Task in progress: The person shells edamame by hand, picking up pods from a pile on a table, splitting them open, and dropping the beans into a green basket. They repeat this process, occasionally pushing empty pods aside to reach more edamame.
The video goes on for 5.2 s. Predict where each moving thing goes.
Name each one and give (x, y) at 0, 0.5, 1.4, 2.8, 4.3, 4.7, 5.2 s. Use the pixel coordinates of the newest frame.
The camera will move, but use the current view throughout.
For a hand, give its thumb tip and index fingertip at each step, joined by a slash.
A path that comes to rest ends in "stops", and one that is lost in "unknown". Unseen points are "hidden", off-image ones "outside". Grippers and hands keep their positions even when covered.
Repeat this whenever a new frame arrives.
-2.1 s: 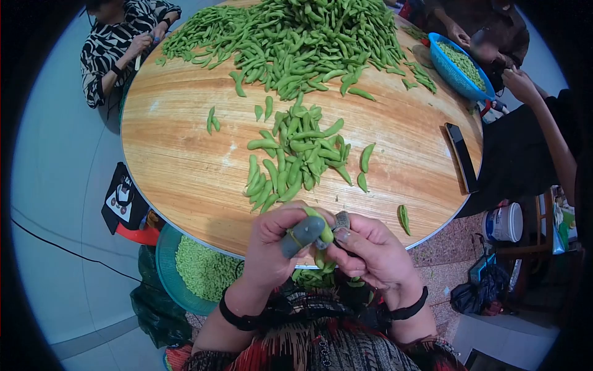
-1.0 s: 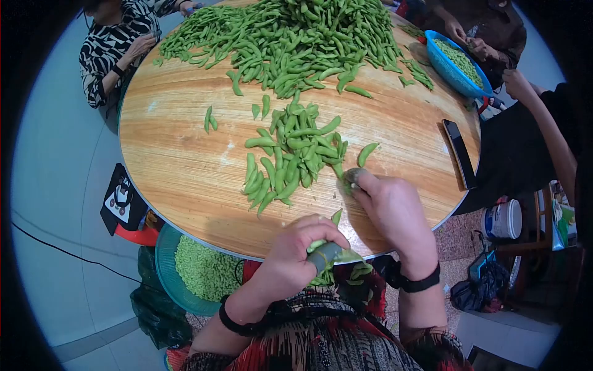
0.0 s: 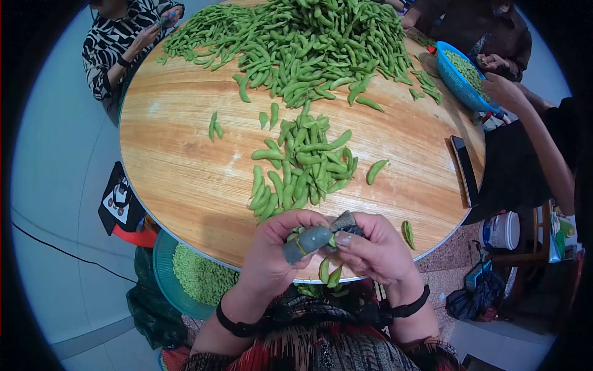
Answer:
green edamame pod: (374, 171) (374, 171) (376, 170) (326, 203) hidden hidden hidden
handful of shelled beans: (296, 234) (299, 241) (325, 249) (310, 229) (290, 240) (293, 244) (286, 242)
left hand: (320, 240)/(325, 216) (331, 237)/(327, 227) (355, 258)/(365, 232) (330, 228)/(321, 188) (324, 248)/(324, 226) (315, 243)/(314, 236) (314, 244)/(306, 235)
right hand: (339, 236)/(332, 244) (347, 240)/(342, 254) (379, 181)/(389, 183) (357, 205)/(358, 206) (348, 238)/(335, 249) (336, 249)/(338, 252) (338, 253)/(335, 270)

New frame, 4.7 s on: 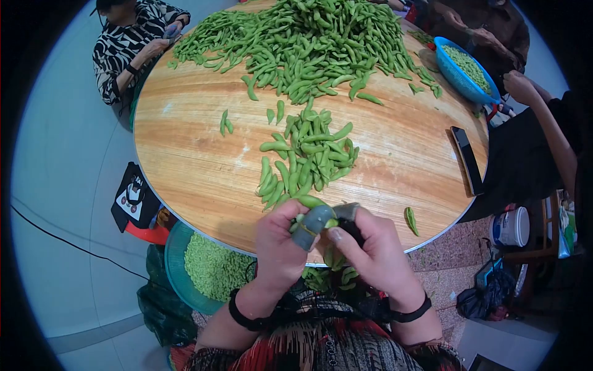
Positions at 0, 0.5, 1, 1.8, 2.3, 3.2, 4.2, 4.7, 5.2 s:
green edamame pod: hidden hidden hidden hidden hidden (332, 198) (323, 221) (326, 205) (333, 208)
left hand: (317, 222)/(316, 216) (316, 223)/(309, 214) (329, 235)/(326, 216) (188, 252)/(191, 241) (253, 228)/(257, 212) (316, 203)/(310, 180) (321, 219)/(325, 214) (329, 221)/(333, 196) (327, 226)/(335, 195)
right hand: (336, 226)/(338, 230) (339, 231)/(336, 248) (333, 223)/(327, 228) (315, 217)/(322, 202) (331, 205)/(328, 195) (348, 204)/(363, 199) (343, 227)/(333, 243) (344, 215)/(341, 227) (341, 221)/(350, 221)

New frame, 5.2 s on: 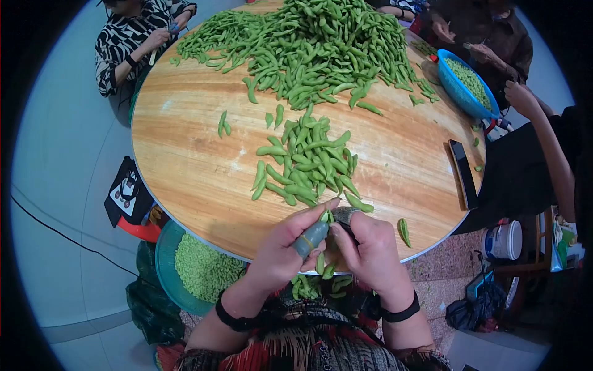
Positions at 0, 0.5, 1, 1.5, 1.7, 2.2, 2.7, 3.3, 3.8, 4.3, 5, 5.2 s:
green edamame pod: (359, 203) (359, 203) (359, 203) (322, 224) (315, 227) (314, 238) (318, 226) (321, 238) hidden hidden hidden hidden
green edamame pod: hidden (307, 202) (307, 202) (307, 202) (307, 202) (307, 202) (307, 202) (307, 202) (306, 214) (305, 229) (297, 222) (296, 216)
handful of shelled beans: hidden hidden hidden hidden hidden hidden (296, 237) (278, 234) (263, 230) (271, 233) (282, 237) (283, 232)
left hand: (321, 235)/(330, 204) (324, 257)/(337, 228) (279, 225)/(283, 224) (323, 240)/(326, 222) (312, 235)/(313, 222) (324, 249)/(324, 237) (315, 246)/(319, 213) (311, 246)/(315, 227) (280, 228)/(284, 213) (294, 233)/(298, 218) (313, 240)/(308, 228) (308, 230)/(303, 215)
right hand: (334, 231)/(343, 231) (331, 230)/(328, 217) (361, 298)/(347, 281) (336, 241)/(333, 241) (343, 239)/(336, 259) (329, 247)/(324, 260) (340, 224)/(338, 228) (333, 217)/(330, 200) (314, 199)/(328, 195) (325, 236)/(320, 258) (316, 239)/(318, 252) (316, 229)/(318, 240)

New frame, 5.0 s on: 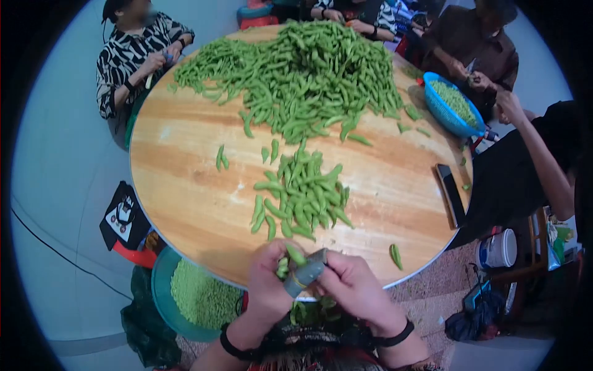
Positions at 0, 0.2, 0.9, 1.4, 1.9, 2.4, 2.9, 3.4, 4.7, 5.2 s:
green edamame pod: (302, 232) (302, 232) (302, 232) (301, 244) (299, 257) (286, 270) (283, 288) hidden hidden hidden
green edamame pod: (285, 228) (285, 228) (285, 228) (285, 228) (285, 228) (285, 228) (289, 246) (293, 266) (335, 246) hidden
handful of shelled beans: (283, 268) (283, 263) hidden hidden hidden (270, 280) (260, 285) hidden hidden (290, 271)
left hand: (311, 270)/(306, 259) (306, 260)/(301, 247) (276, 289)/(285, 273) (293, 261)/(302, 245) (289, 263)/(290, 254) (292, 283)/(291, 264) (270, 284)/(277, 268) (284, 279)/(281, 254) (304, 278)/(315, 261) (312, 274)/(313, 250)
right hand: (314, 268)/(316, 280) (314, 260)/(316, 269) (317, 263)/(323, 263) (314, 260)/(324, 258) (319, 266)/(316, 286) (301, 273)/(301, 287) (294, 252)/(300, 240) (307, 274)/(306, 282) (346, 256)/(355, 252) (339, 249)/(346, 242)

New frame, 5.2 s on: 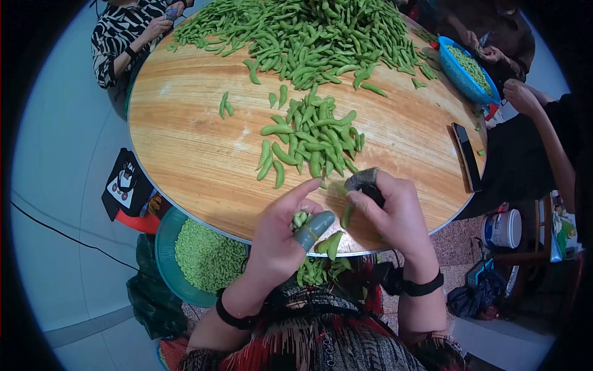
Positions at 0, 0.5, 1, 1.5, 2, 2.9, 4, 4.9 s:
green edamame pod: hidden (318, 206) (320, 224) (312, 203) (343, 202) hidden hidden hidden
green edamame pod: hidden hidden hidden hidden hidden (312, 220) (297, 208) hidden
handful of shelled beans: (301, 220) (286, 214) (286, 214) (286, 214) hidden hidden hidden (256, 220)
left hand: (325, 223)/(327, 195) (310, 216)/(307, 197) (322, 238)/(323, 218) (310, 220)/(308, 196) (326, 227)/(335, 207) (313, 234)/(314, 214) (282, 213)/(288, 193) (278, 216)/(276, 187)
right hand: (355, 197)/(362, 190) (342, 212)/(337, 231) (337, 216)/(331, 233) (328, 206)/(321, 217) (355, 208)/(362, 202) (327, 222)/(321, 231) (305, 213)/(311, 216) (292, 208)/(299, 215)

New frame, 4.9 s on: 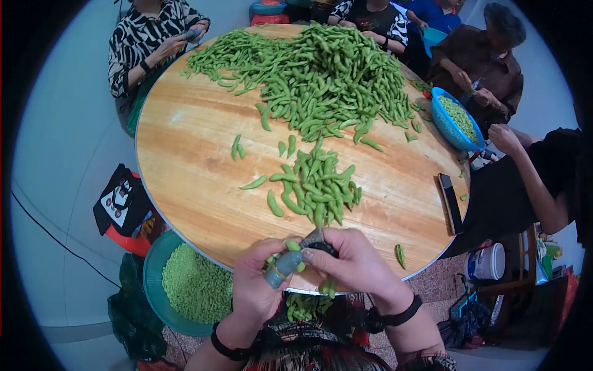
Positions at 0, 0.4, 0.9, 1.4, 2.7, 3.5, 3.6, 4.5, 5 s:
green edamame pod: (296, 252) (301, 250) (303, 244) (311, 254) hidden hidden hidden hidden hidden
green edamame pod: (273, 203) (273, 203) (273, 203) (273, 203) (283, 258) (309, 224) hidden hidden hidden
handful of shelled beans: (272, 262) (274, 259) (285, 257) hidden (253, 256) (303, 239) (308, 236) hidden hidden
left hand: (292, 259)/(291, 235) (296, 260)/(289, 238) (311, 255)/(306, 238) (306, 264)/(309, 231) (276, 260)/(275, 243) (300, 226)/(307, 217) (303, 228)/(311, 218) (173, 272)/(169, 261) (318, 270)/(331, 253)
right hand: (305, 253)/(309, 259) (322, 257)/(320, 275) (317, 253)/(316, 263) (315, 245)/(313, 233) (298, 257)/(297, 275) (322, 226)/(327, 229) (321, 225)/(330, 228) (327, 235)/(341, 235) (338, 265)/(349, 257)

